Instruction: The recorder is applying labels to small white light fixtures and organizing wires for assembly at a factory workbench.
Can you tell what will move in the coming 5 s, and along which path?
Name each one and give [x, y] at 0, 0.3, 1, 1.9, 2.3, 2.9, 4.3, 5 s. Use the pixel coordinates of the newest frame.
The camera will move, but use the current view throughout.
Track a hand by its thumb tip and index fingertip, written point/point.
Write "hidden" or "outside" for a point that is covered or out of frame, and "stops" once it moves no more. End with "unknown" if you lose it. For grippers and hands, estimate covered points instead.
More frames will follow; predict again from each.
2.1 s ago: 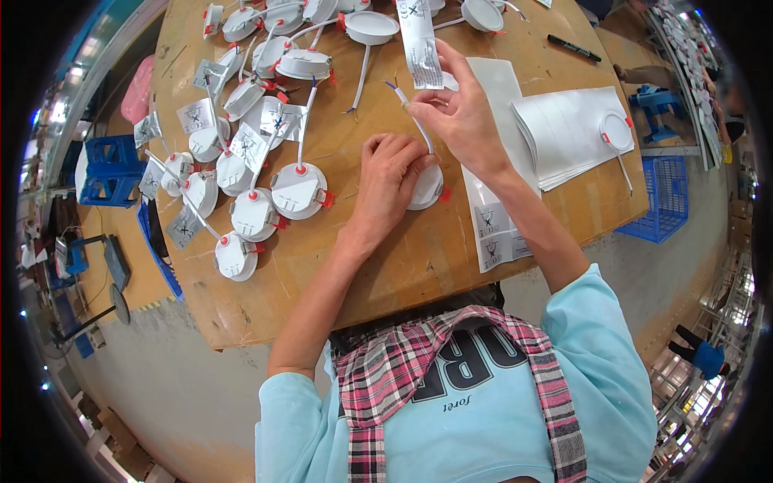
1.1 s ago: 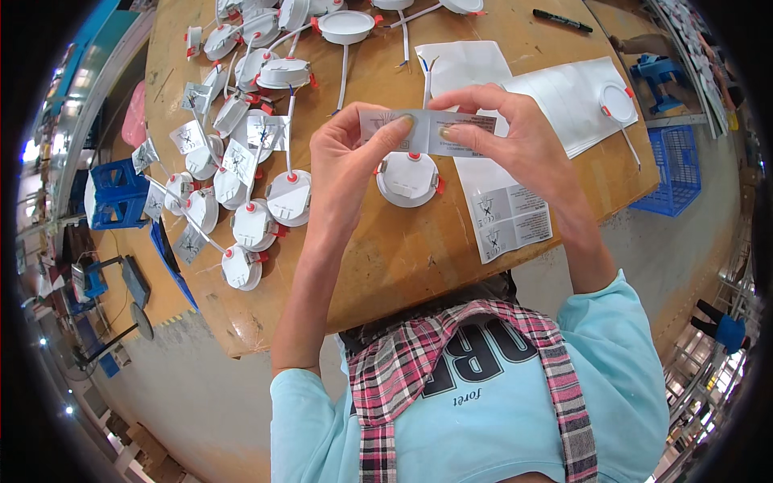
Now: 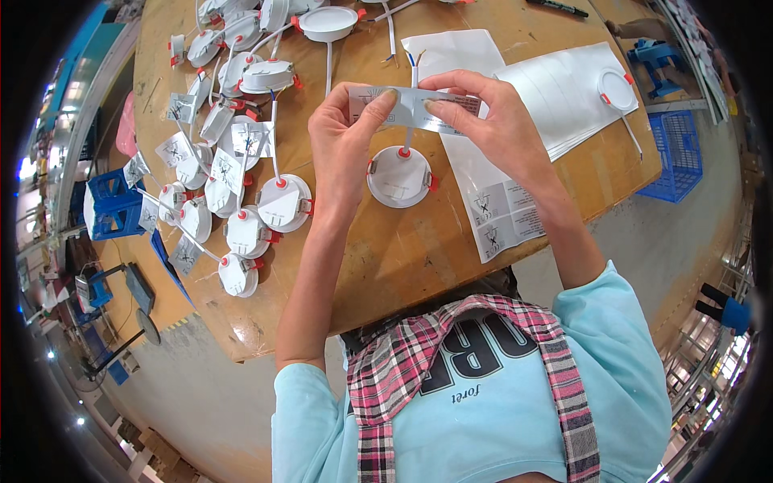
silver printed label: [413, 109] [413, 108] [410, 110] [411, 117] [409, 109] [406, 104] [390, 109] [396, 119]
left hand: [390, 94]/[387, 100] [387, 95]/[387, 98] [386, 95]/[387, 99] [407, 105]/[409, 105] [374, 88]/[378, 84] [412, 152]/[411, 144] [402, 148]/[395, 145] [398, 108]/[406, 96]
right hand: [435, 107]/[426, 95] [434, 108]/[425, 96] [430, 111]/[420, 96] [424, 120]/[436, 109] [427, 117]/[440, 108] [427, 117]/[434, 102] [419, 109]/[423, 107] [421, 117]/[424, 109]

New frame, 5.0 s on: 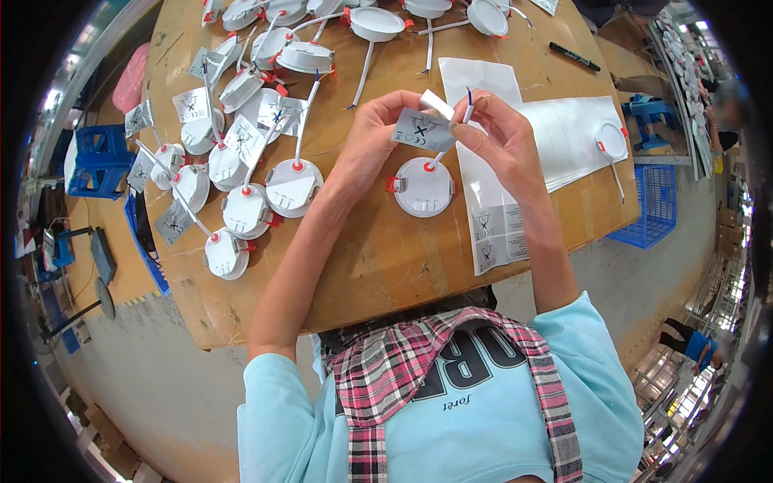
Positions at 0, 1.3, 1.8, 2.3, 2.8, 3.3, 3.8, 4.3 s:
silver printed label: [425, 128] [426, 107] [427, 104] [428, 103] [437, 100] [439, 111] [436, 110] [444, 110]
round white light fixture with cable: [424, 187] [423, 178] [422, 174] [423, 174] [418, 166] [418, 165] [408, 169] [412, 176]
left hand: [427, 119]/[434, 109] [399, 99]/[408, 93] [402, 98]/[409, 91] [404, 99]/[411, 92] [411, 98]/[415, 89] [418, 104]/[426, 99] stops
right hand: [453, 131]/[456, 125] [454, 110]/[457, 103] [454, 106]/[455, 98] [455, 104]/[455, 94] [496, 84]/[503, 63] [447, 94]/[447, 84] [452, 103]/[460, 94] [437, 124]/[447, 115]

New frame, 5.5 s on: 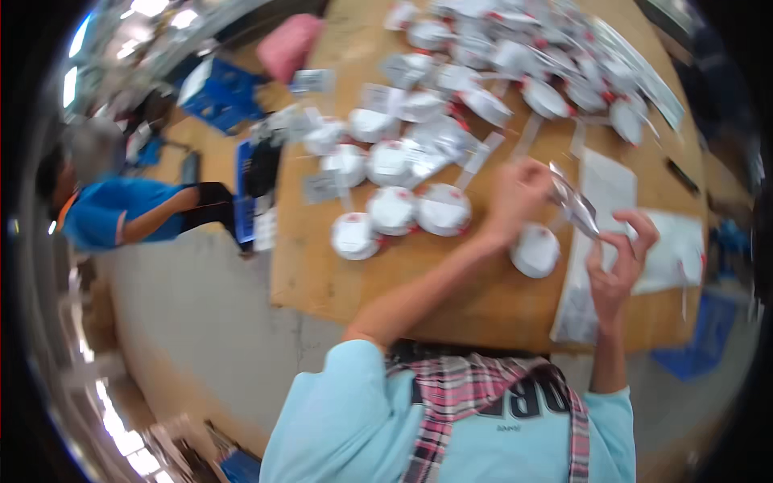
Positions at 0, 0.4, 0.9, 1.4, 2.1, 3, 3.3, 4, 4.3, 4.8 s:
silver printed label: [572, 203] [558, 201] [565, 198] [569, 193] [568, 181] [561, 176] [556, 186] [604, 227] [592, 219] [580, 234]
round white light fixture with cable: [535, 250] [547, 248] [550, 245] [550, 243] [547, 231] [544, 237] [535, 251] [524, 217] [546, 245] [544, 244]
left hand: [555, 175]/[558, 180] [551, 174]/[552, 177] [554, 175]/[557, 174] [556, 175]/[557, 173] [554, 169]/[558, 166] [569, 217]/[565, 186] [564, 229]/[562, 225] [539, 176]/[533, 166] [562, 210]/[565, 191] [589, 252]/[565, 182]
right hand: [597, 245]/[603, 238] [616, 251]/[624, 236] [588, 209]/[584, 195] [588, 194]/[592, 188] [581, 184]/[585, 176] [599, 189]/[600, 155] [581, 210]/[579, 165] [612, 231]/[621, 232] [603, 224]/[603, 219] [591, 231]/[591, 215]

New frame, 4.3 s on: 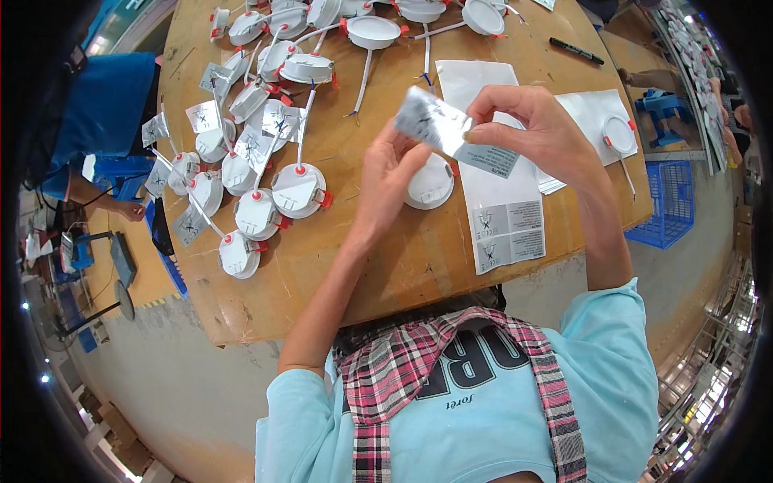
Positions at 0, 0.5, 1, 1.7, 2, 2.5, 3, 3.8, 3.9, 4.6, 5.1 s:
silver printed label: [457, 134] [444, 157] [430, 128] [429, 117] [428, 114] [426, 116] [425, 116] [424, 117] [426, 120] [436, 110] [436, 108]
round white light fixture with cable: [426, 181] [424, 181] [424, 181] [424, 181] [424, 181] [424, 181] [426, 178] [422, 166] stops
left hand: [424, 138]/[425, 116] [460, 173]/[406, 107] [407, 119]/[408, 117] [408, 113]/[406, 110] [403, 110]/[403, 106] [404, 111]/[406, 106] [409, 107]/[413, 105] [411, 112]/[409, 113] [410, 112]/[408, 113] [416, 93]/[416, 95] [416, 94]/[418, 97]
right hand: [472, 133]/[473, 128] [455, 148]/[450, 129] [458, 121]/[461, 120] [456, 106]/[450, 103] [453, 105]/[449, 101] [454, 107]/[449, 102] [428, 104]/[425, 97] [460, 65]/[446, 82] [470, 71]/[452, 83] [460, 107]/[454, 96] [458, 104]/[450, 95]

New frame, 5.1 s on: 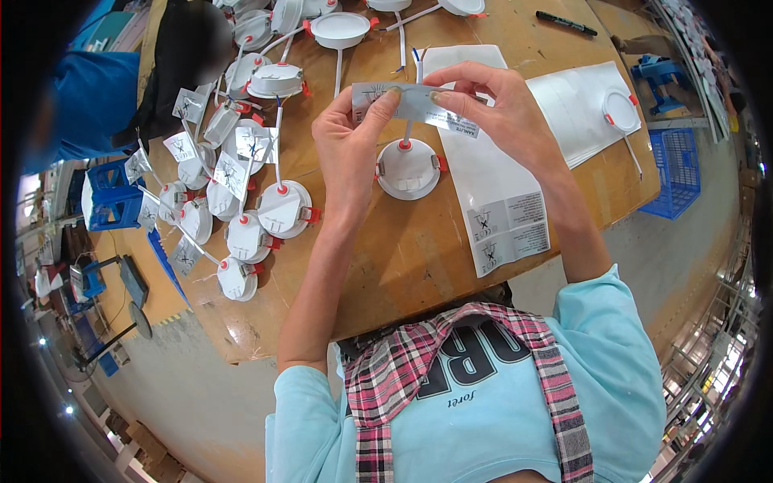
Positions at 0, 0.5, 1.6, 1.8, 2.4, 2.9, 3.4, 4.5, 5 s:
silver printed label: [415, 105] [417, 104] [415, 106] [421, 106] [412, 101] [406, 112] [412, 115] [407, 95] [406, 92]
round white light fixture with cable: [407, 169] [407, 169] [409, 180] [407, 177] [407, 182] [409, 187] [409, 177] [410, 167] [410, 165]
left hand: [391, 93]/[395, 95] [394, 94]/[396, 92] [386, 96]/[396, 93] [363, 117]/[361, 104] [415, 138]/[418, 134] [422, 145]/[419, 139] [370, 115]/[376, 94] [387, 94]/[392, 90] [383, 95]/[388, 92]
right hand: [440, 98]/[431, 88] [440, 98]/[427, 87] [438, 107]/[426, 93] [447, 105]/[437, 93] [481, 90]/[482, 66] [435, 105]/[439, 101] [440, 111]/[443, 106] [437, 96]/[437, 91] [434, 93]/[435, 86]

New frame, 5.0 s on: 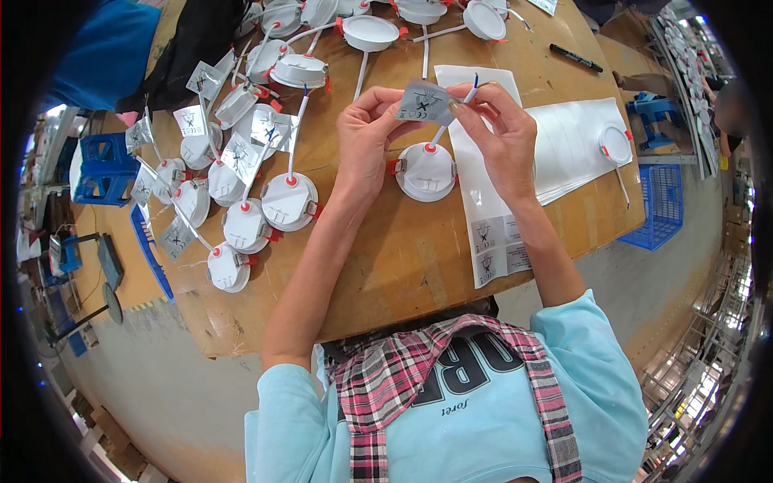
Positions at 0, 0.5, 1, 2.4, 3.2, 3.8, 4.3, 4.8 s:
silver printed label: [428, 103] [428, 103] [432, 102] [449, 117] [447, 108] [443, 119] [440, 130] [419, 138]
left hand: [404, 102]/[409, 100] [405, 101]/[410, 99] [411, 102]/[415, 99] [433, 115]/[435, 106] [437, 121]/[431, 112] [424, 110]/[427, 112] [410, 97]/[413, 100] [410, 99]/[419, 94]
right hand: [455, 108]/[456, 101] [456, 107]/[462, 103] [457, 104]/[451, 90] [466, 109]/[464, 95] [439, 130]/[460, 125] [466, 132]/[472, 133] [474, 168]/[482, 172] [451, 132]/[413, 109]

